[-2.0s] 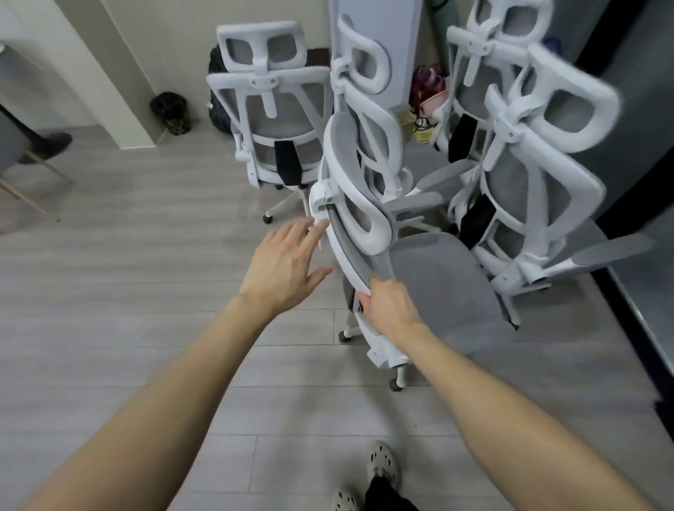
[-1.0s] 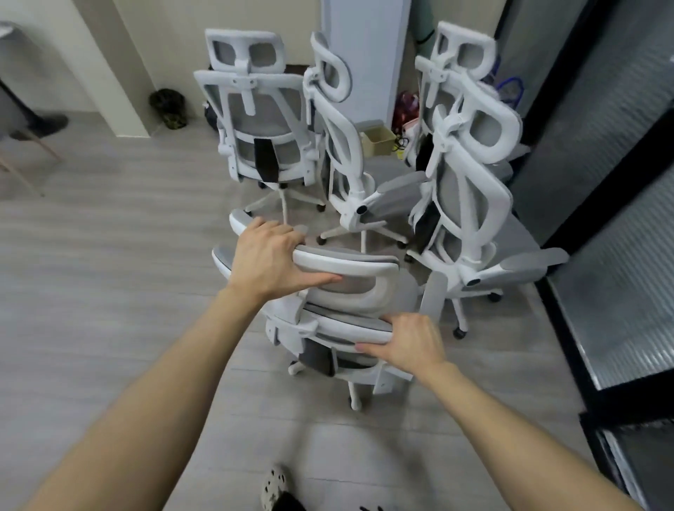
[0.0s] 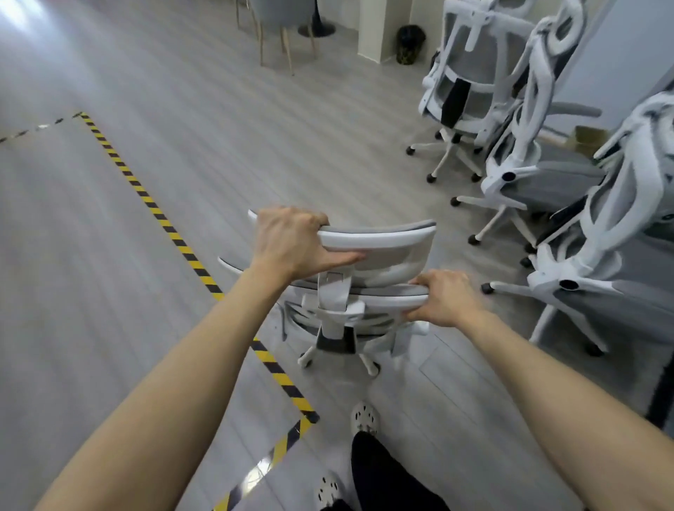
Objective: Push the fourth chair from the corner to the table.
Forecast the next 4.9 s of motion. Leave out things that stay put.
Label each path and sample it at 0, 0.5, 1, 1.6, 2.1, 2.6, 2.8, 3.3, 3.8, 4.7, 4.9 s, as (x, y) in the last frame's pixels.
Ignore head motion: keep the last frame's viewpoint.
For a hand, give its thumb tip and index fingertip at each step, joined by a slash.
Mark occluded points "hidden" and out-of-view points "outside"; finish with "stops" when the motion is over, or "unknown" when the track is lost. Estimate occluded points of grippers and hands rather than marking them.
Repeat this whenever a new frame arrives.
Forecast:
white office chair with grey mesh: (342, 300) (283, 444) outside outside outside outside outside outside outside outside outside
left hand: (363, 249)/(308, 240) (272, 409)/(202, 413) outside unknown
right hand: (396, 314)/(405, 292) (351, 430)/(349, 381) outside outside outside outside outside outside outside outside outside

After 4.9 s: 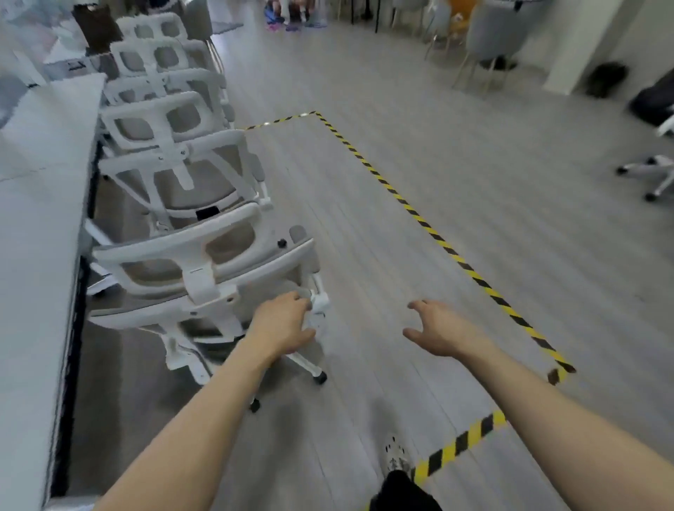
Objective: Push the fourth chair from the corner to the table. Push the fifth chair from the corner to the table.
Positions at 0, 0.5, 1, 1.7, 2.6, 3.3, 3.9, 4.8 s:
left hand: (317, 326)/(309, 308) (647, 355)/(639, 331) outside outside outside outside outside outside
right hand: (404, 327)/(411, 302) outside outside outside outside outside outside outside

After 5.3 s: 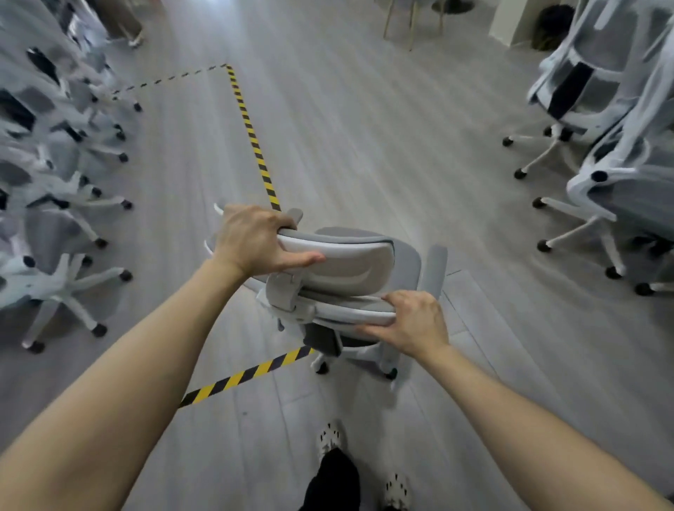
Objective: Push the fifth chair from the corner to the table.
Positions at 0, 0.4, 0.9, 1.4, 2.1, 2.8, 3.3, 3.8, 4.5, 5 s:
white office chair with grey mesh: (337, 300) (195, 265) (105, 198) (87, 109) (75, 38) outside outside outside outside outside
left hand: (323, 251)/(286, 233) (203, 224)/(173, 222) (136, 165)/(107, 172) (107, 95)/(83, 105) (89, 28)/(73, 42) outside outside outside outside outside
right hand: (355, 322)/(385, 310) (265, 291)/(297, 271) (192, 233)/(223, 216) (157, 151)/(182, 144) (133, 83)/(153, 79) (137, 32)/(154, 32) (139, 5)/(153, 6) outside outside outside

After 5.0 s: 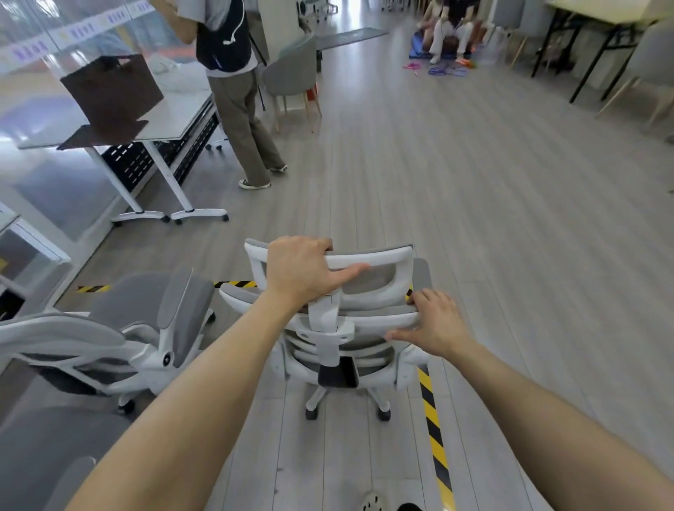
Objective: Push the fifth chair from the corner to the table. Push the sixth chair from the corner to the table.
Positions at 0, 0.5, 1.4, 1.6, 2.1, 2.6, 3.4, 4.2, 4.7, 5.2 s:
white office chair with grey mesh: (335, 321) (325, 319) hidden hidden hidden hidden hidden hidden hidden (333, 300)
left hand: (365, 261)/(316, 266) (462, 281)/(451, 259) unknown
right hand: (382, 335)/(410, 311) (523, 364)/(535, 335) unknown

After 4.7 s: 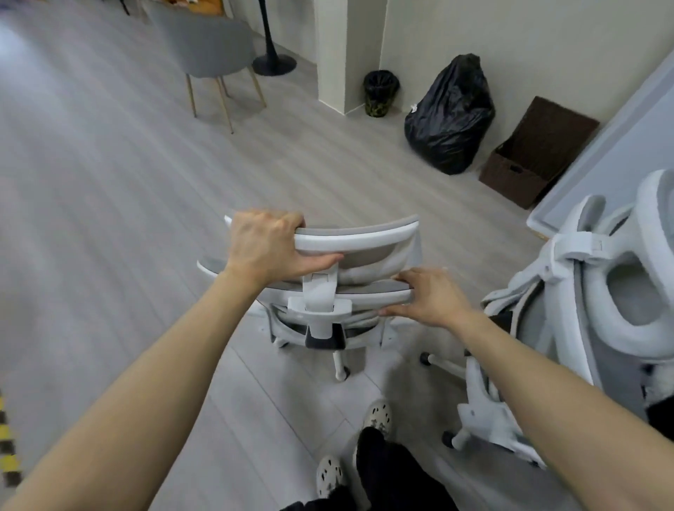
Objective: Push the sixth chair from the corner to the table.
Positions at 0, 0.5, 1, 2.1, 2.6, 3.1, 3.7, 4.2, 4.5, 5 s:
white office chair with grey mesh: (326, 295) (265, 389) outside outside outside outside outside outside outside outside
left hand: (337, 247)/(289, 241) (218, 406)/(153, 413) outside outside outside outside outside outside outside outside
right hand: (373, 310)/(388, 281) (304, 425)/(326, 370) outside/(266, 465) outside outside outside outside outside outside outside

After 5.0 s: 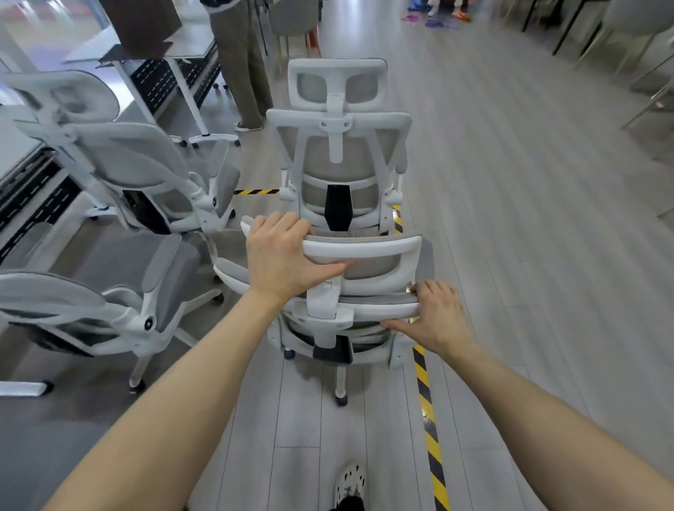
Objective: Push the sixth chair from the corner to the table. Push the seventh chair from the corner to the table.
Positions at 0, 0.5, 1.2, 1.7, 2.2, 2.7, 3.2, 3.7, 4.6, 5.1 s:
white office chair with grey mesh: (337, 306) (334, 278) (330, 280) (335, 285) (352, 290) hidden hidden hidden hidden hidden
left hand: (350, 253)/(301, 248) (354, 229)/(306, 226) (345, 232)/(293, 231) (360, 233)/(322, 225) (524, 387)/(521, 359) outside unknown
right hand: (381, 320)/(411, 295) (381, 295)/(409, 269) (375, 299)/(405, 272) (392, 291)/(419, 268) (600, 450)/(623, 432) outside unknown

